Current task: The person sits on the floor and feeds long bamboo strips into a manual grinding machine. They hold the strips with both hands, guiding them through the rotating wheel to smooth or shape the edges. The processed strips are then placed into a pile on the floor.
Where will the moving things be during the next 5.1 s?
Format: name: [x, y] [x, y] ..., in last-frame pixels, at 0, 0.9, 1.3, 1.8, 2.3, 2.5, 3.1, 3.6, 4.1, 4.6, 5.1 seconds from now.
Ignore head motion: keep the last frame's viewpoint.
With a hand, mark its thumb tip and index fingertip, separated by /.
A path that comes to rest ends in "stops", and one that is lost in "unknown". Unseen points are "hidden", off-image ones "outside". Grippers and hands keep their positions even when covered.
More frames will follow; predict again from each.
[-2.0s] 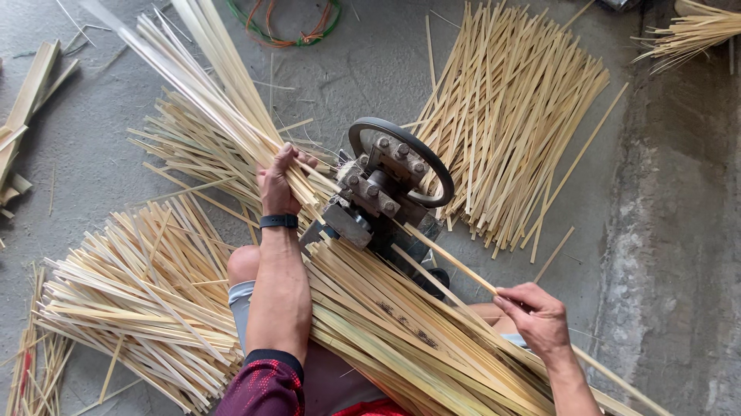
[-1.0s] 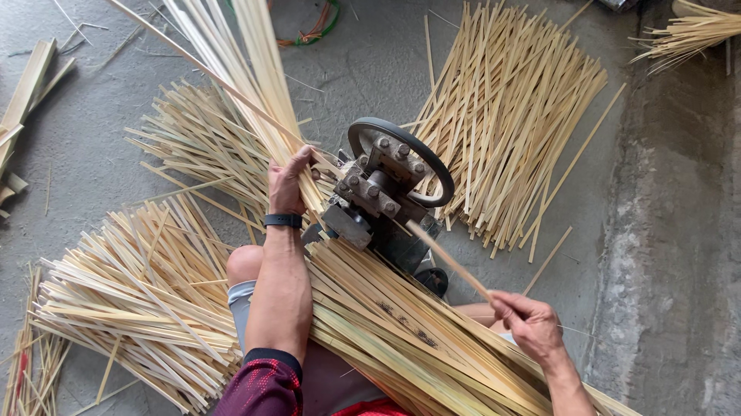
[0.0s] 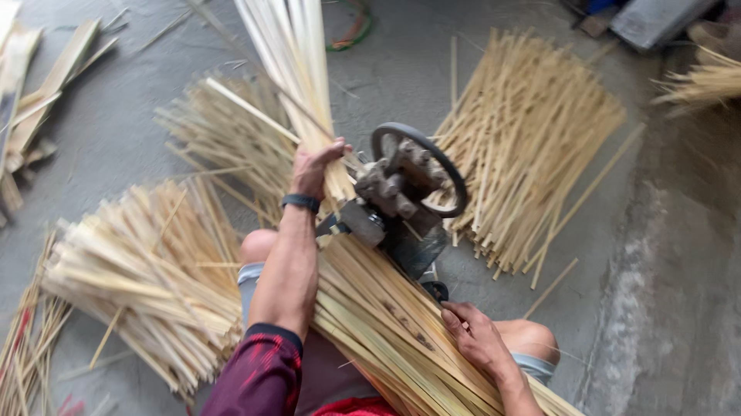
thick bundle of pale bamboo strips: [301, 87] [96, 294] [108, 309] hidden hidden hidden hidden hidden hidden hidden hidden
long yellow bamboo strip: hidden hidden hidden [526, 310] [379, 165] [318, 96] [323, 75] [334, 89] [323, 75] [331, 82] [316, 76]
long dark-edged bamboo strip: hidden hidden hidden hidden hidden hidden [534, 320] [535, 316] [429, 214] [310, 103] [305, 86]
left hand: [338, 143]/[331, 132] [166, 319]/[111, 321] [217, 198]/[193, 185] [361, 135]/[353, 128] [360, 133]/[363, 129] [358, 131]/[362, 127] [342, 123]/[348, 125] [362, 127]/[362, 133] [358, 127]/[358, 135] [352, 127]/[359, 132] [333, 122]/[348, 118]
right hand: [445, 315]/[444, 303] [452, 313]/[452, 304] [461, 310]/[463, 298] [509, 296]/[509, 285] [478, 291]/[488, 278] [463, 311]/[464, 305] [488, 276]/[484, 265] [479, 266]/[477, 256] [473, 266]/[475, 256] [483, 319]/[485, 313] [497, 282]/[497, 274]

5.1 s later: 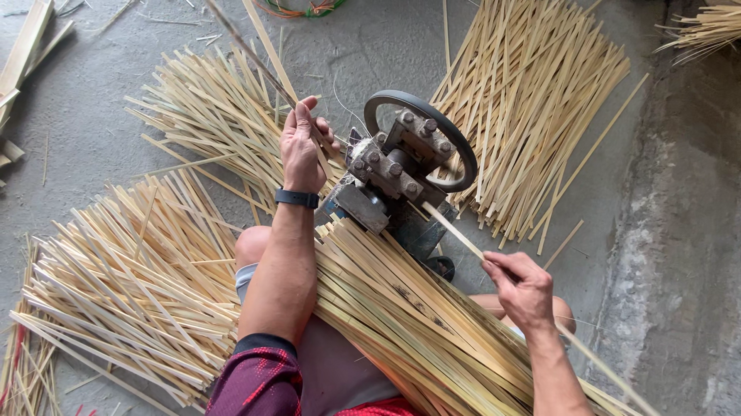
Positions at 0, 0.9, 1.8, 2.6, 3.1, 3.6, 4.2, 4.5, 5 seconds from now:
thin bunch of bamboo strips: hidden [293, 72] [283, 74] [244, 75] [281, 75] [280, 68] [276, 72] [250, 71] [271, 68]
long pale bamboo strip: [538, 309] [279, 77] hidden hidden hidden hidden hidden hidden hidden
long dark-edged bamboo strip: hidden hidden hidden [546, 313] [528, 296] [465, 244] [276, 83] [259, 85] hidden
long pale bamboo strip: hidden hidden hidden hidden hidden hidden hidden [503, 321] [524, 302]
left hand: [298, 106]/[315, 101] [323, 106]/[327, 101] [327, 114]/[328, 117] [277, 104]/[294, 108] [327, 114]/[322, 112] [329, 114]/[325, 114] [316, 107]/[323, 118] [292, 102]/[305, 107] [320, 112]/[316, 108]
right hand: [487, 266]/[487, 258] [459, 290]/[459, 294] [458, 268]/[461, 261] [510, 277]/[505, 273] [470, 244]/[466, 241] [448, 237]/[448, 224] [467, 305]/[465, 295] [483, 306]/[476, 293] [455, 250]/[453, 234]

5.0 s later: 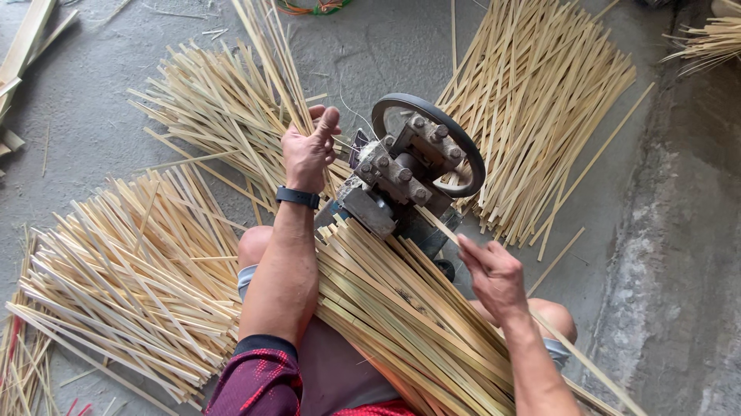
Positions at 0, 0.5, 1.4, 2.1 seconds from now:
thin bunch of bamboo strips: [281, 69] [310, 75] [273, 68] [287, 69]
long pale bamboo strip: [529, 310] [346, 127] hidden hidden
long pale bamboo strip: hidden hidden [516, 288] [286, 81]
left hand: [330, 114]/[325, 110] [341, 113]/[345, 113] [312, 109]/[317, 123] [321, 110]/[330, 121]
right hand: [461, 255]/[459, 239] [467, 312]/[469, 301] [457, 243]/[459, 231] [505, 311]/[501, 300]

